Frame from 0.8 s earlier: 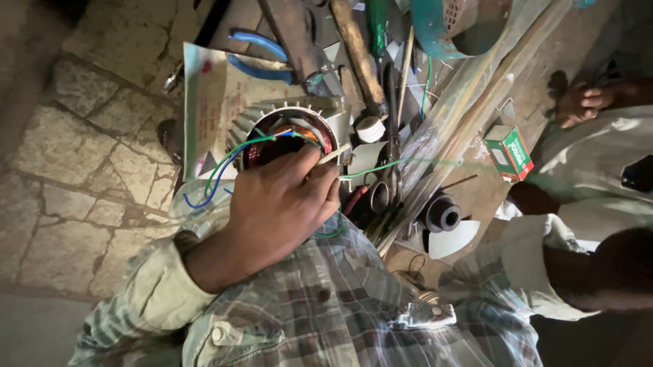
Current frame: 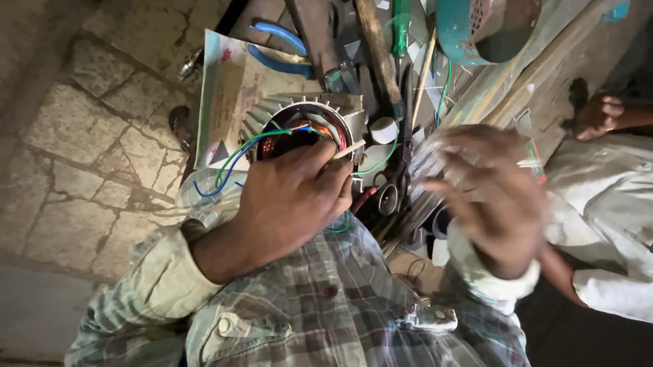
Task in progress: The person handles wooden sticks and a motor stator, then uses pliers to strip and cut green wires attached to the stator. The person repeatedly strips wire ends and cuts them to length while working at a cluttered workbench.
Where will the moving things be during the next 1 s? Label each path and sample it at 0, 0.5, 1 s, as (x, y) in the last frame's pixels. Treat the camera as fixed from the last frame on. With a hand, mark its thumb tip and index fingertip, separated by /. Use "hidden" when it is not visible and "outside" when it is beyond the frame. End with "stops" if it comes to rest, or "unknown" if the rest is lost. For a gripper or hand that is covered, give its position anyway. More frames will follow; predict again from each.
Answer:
long green stator wire: (390, 154) (451, 108) (458, 110)
right hand: (432, 175)/(451, 154) (373, 185)/(379, 167) (370, 186)/(369, 170)

